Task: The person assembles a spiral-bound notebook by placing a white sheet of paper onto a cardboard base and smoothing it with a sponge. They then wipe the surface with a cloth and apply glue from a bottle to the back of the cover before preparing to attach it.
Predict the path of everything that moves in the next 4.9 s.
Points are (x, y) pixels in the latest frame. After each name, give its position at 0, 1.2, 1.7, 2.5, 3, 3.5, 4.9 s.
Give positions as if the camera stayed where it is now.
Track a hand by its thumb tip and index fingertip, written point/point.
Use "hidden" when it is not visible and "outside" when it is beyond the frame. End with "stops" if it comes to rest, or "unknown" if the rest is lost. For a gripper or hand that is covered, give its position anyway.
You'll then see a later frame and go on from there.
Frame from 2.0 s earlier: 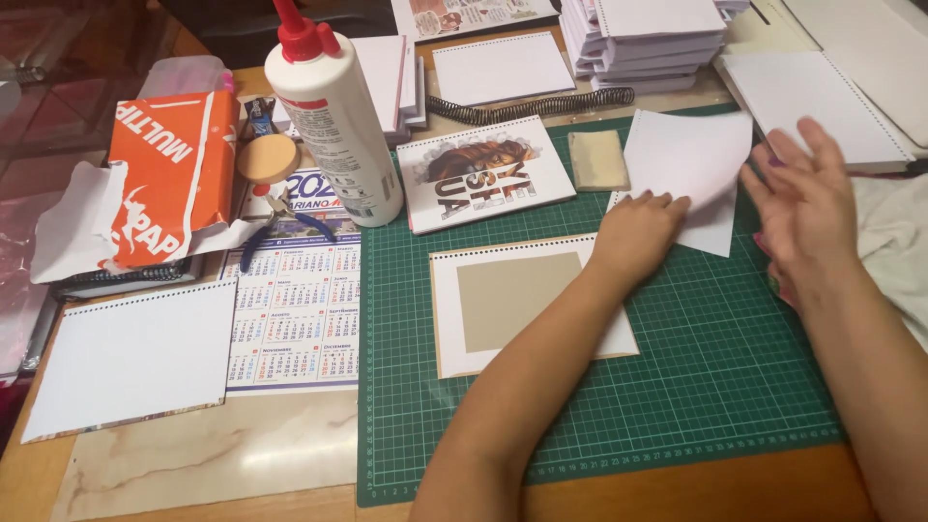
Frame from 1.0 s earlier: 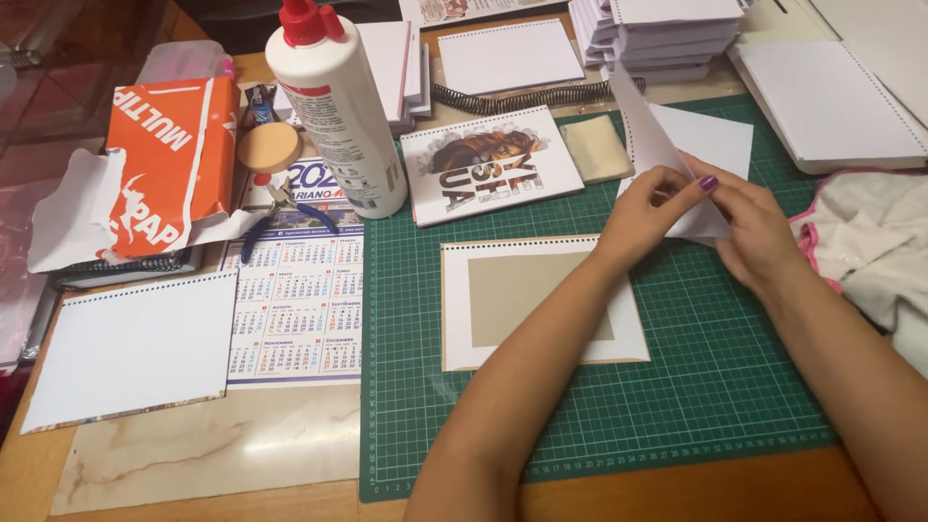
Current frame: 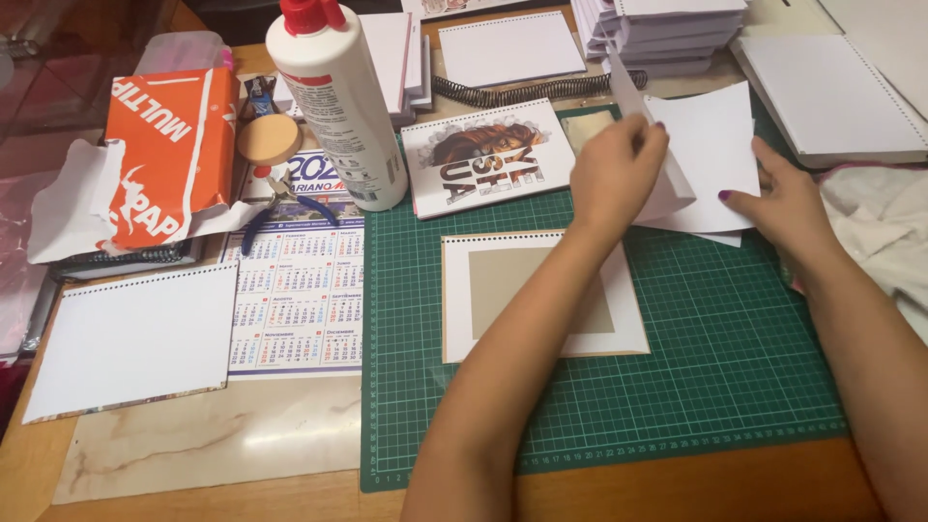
white hole-punched paper sheet: (652, 152) (557, 272) (548, 300) (544, 312) stops
white hole-punched paper sheet: (702, 157) (681, 168) stops
left hand: (655, 130)/(639, 164) (492, 332)/(500, 261) (489, 357)/(488, 296) (453, 329)/(458, 276) stops
right hand: (724, 198)/(759, 141) (644, 258)/(628, 205) (624, 298)/(606, 247) (621, 319)/(595, 266) (628, 313)/(605, 268) stops

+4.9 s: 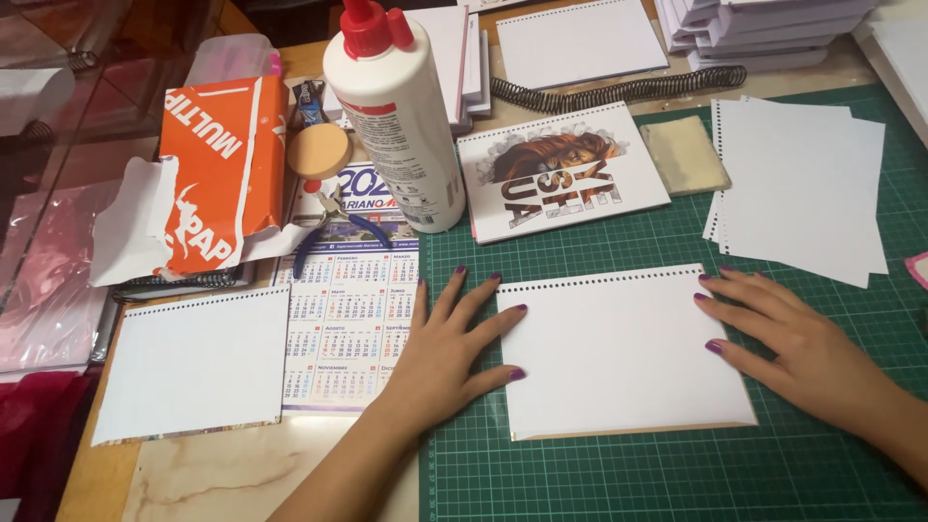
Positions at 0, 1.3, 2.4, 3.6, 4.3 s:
white hole-punched paper sheet: (621, 351) (594, 261) (623, 353) stops
left hand: (521, 373)/(523, 309) (596, 432)/(612, 346) (519, 365)/(522, 309) stops
right hand: (720, 353)/(695, 302) (690, 291)/(688, 230) (704, 371)/(675, 307) (721, 362)/(693, 310) (723, 365)/(695, 311)

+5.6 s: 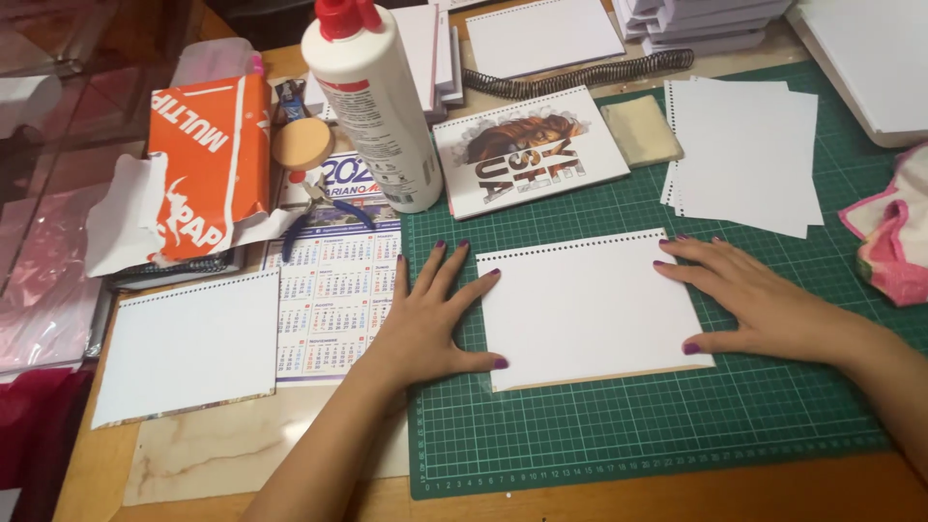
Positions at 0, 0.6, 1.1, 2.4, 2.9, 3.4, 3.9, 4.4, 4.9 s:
left hand: (503, 365)/(497, 273) (503, 364)/(497, 273) (504, 365)/(497, 273) (502, 347)/(498, 273) (505, 302)/(482, 252) (505, 299)/(482, 252) (506, 300)/(487, 246) (504, 297)/(491, 243) (505, 307)/(486, 257)
right hand: (688, 348)/(655, 268) (688, 344)/(654, 265) (690, 344)/(655, 267) (678, 310)/(656, 270) (676, 311)/(654, 271) (674, 311)/(655, 271) stops

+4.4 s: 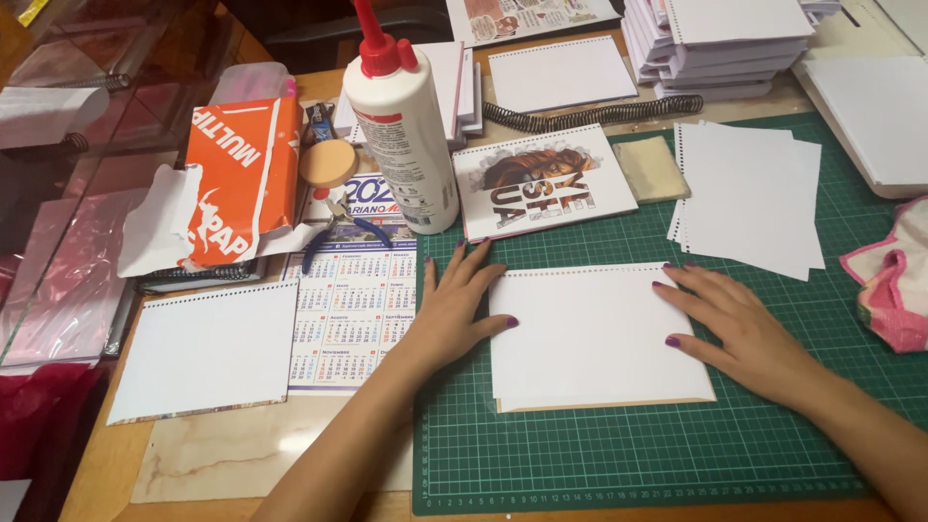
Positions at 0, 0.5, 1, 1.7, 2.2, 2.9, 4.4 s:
white hole-punched paper sheet: (596, 334) (594, 337) (596, 337) (588, 196) (576, 201) (562, 206) (562, 206)
white glue bottle with red nozzle: (406, 142) (406, 142) (406, 142) (406, 142) (409, 140) (481, 147) (651, 100)
left hand: (513, 322)/(504, 269) (514, 332)/(498, 283) (511, 322)/(505, 268) (436, 245)/(406, 211) (455, 171)/(364, 128) (497, 153)/(527, 153) (568, 305)/(572, 281)
right hand: (676, 343)/(654, 288) (674, 344)/(651, 292) (671, 341)/(669, 272) (669, 201)/(693, 147) (641, 196)/(667, 137) (577, 195)/(537, 137) (628, 120)/(657, 45)

